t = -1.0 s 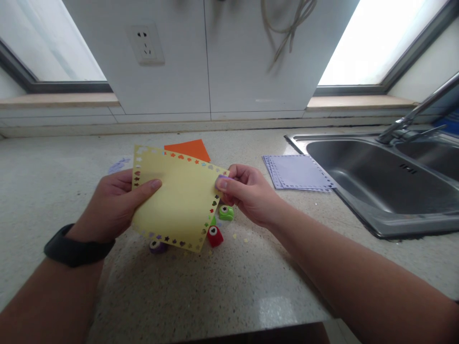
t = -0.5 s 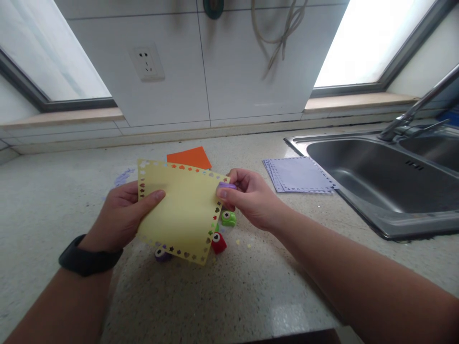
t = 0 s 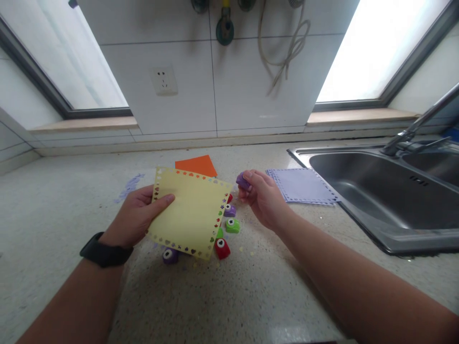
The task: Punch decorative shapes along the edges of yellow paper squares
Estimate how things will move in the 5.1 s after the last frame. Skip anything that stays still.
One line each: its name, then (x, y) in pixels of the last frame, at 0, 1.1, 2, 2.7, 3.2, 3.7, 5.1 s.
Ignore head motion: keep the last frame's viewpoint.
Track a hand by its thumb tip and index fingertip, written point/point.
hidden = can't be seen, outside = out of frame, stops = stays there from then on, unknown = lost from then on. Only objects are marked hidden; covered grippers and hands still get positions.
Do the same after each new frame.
yellow paper square with punched edges: (191, 212) (185, 233) (197, 201) (200, 187) (199, 184) stops
left hand: (175, 197)/(177, 191) (175, 209)/(182, 199) (169, 198)/(175, 200) (181, 205)/(179, 211) (179, 203)/(178, 208) stops
right hand: (242, 172)/(244, 184) (232, 191)/(234, 200) (228, 188)/(230, 194) (231, 184)/(232, 188) (237, 179)/(235, 178) (237, 182)/(234, 178) (230, 187)/(232, 195)

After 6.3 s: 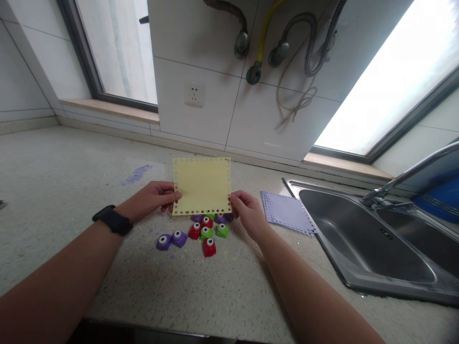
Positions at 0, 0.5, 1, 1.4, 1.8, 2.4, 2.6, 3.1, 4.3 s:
yellow paper square with punched edges: (202, 186) (202, 182) (204, 185) (201, 200) (203, 195) (230, 144) (242, 146) (242, 166) (233, 119)
left hand: (184, 197)/(179, 202) (182, 192)/(182, 194) (182, 192)/(184, 192) (178, 181)/(188, 186) (185, 195)/(188, 192) (178, 190)/(183, 192) (180, 193)/(184, 189) (185, 193)/(184, 179) (185, 195)/(184, 179)
right hand: (230, 196)/(229, 202) (226, 199)/(227, 200) (229, 197)/(227, 198) (227, 199)/(227, 195) (221, 199)/(223, 190) (249, 158)/(248, 162) (250, 162)/(249, 166) (253, 176)/(251, 178) (245, 140)/(242, 144)

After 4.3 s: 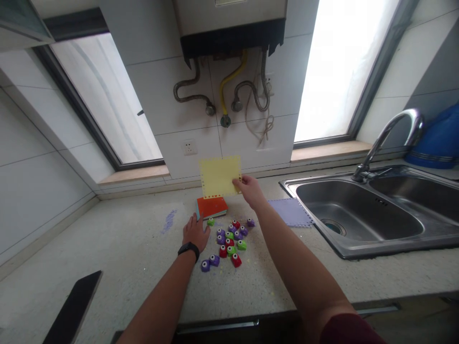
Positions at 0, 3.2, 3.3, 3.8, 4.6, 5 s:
yellow paper square with punched edges: (220, 177) (289, 209) stops
purple craft punch: (214, 260) (214, 260) (214, 260) hidden hidden (167, 267)
red craft punch: (223, 251) (223, 251) (223, 251) (222, 252) (217, 246) (171, 250)
left hand: (207, 227)/(202, 214) (194, 310)/(204, 287) (199, 294)/(204, 271) (225, 260)/(223, 242) (220, 250)/(218, 242) (170, 248)/(171, 250)
right hand: (233, 181)/(232, 182) (252, 293)/(257, 256) (243, 285)/(252, 251) (241, 262)/(244, 239) (237, 256)/(233, 245) (235, 262)/(232, 246)

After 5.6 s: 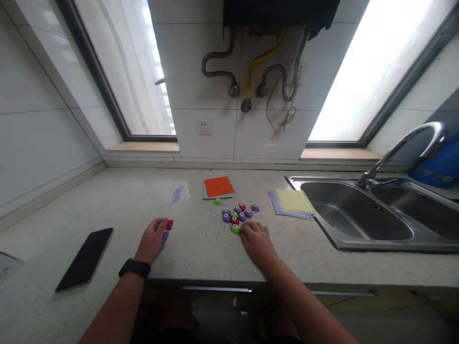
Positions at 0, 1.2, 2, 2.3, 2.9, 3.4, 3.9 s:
purple craft punch: (164, 238) hidden (137, 249) stops
red craft punch: (169, 225) (149, 236) (152, 232) stops
green craft punch: (217, 202) (217, 202) hidden hidden hidden (211, 209) (206, 212)
purple craft punch: (227, 218) (227, 218) (226, 216) (225, 216) (225, 215) (214, 200) (209, 203)
purple craft punch: (226, 212) (226, 212) hidden hidden hidden hidden (205, 201)
purple craft punch: (242, 217) (242, 217) (241, 217) (241, 213) hidden hidden (239, 207)
left hand: (167, 219)/(169, 223) (159, 233)/(152, 221) (232, 227)/(234, 209) (231, 225)/(231, 213) (230, 221)/(227, 215) (212, 192)/(218, 202) (205, 196)/(213, 201)
right hand: (243, 234)/(239, 231) (296, 237)/(294, 228) (239, 221)/(235, 206) (240, 218)/(238, 207) (238, 216)/(236, 208) (238, 213)/(237, 206) (238, 210)/(239, 205)

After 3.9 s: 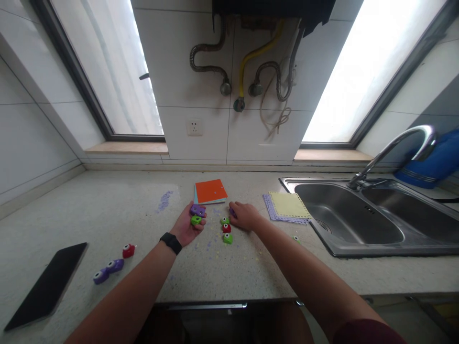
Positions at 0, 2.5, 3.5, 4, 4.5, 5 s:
green craft punch: (227, 238) (227, 238) (230, 230) (145, 260) (140, 264) (144, 266)
green craft punch: (196, 221) hidden (131, 240) stops
purple craft punch: (199, 211) hidden (142, 236) stops
purple craft punch: (194, 208) hidden (140, 230) stops
purple craft punch: (232, 213) hidden (321, 257) stops
left hand: (195, 203)/(203, 208) (179, 234)/(177, 218) (236, 231)/(230, 230) (157, 253)/(151, 259) (149, 259)/(147, 257) (151, 261)/(153, 255)
right hand: (231, 216)/(232, 210) (303, 231)/(301, 223) (327, 237)/(320, 236) (326, 238)/(319, 236) (333, 241)/(327, 238) (264, 196)/(264, 196)

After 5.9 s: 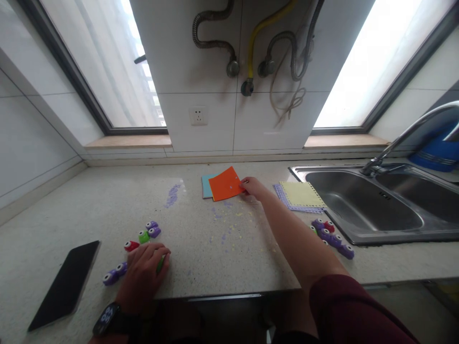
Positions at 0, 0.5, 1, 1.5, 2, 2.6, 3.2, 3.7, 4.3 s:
orange paper sheets: (232, 190) (251, 201) (257, 196) (282, 192) (277, 186) (248, 155) (230, 160) (244, 170) (258, 176)
green craft punch: (161, 263) (161, 264) (162, 265) (163, 264) (162, 255) (161, 246) stops
left hand: (167, 256)/(170, 255) (168, 258)/(171, 257) (168, 257)/(171, 257) (169, 257)/(171, 257) (200, 225)/(206, 215) (206, 200)/(213, 195) stops

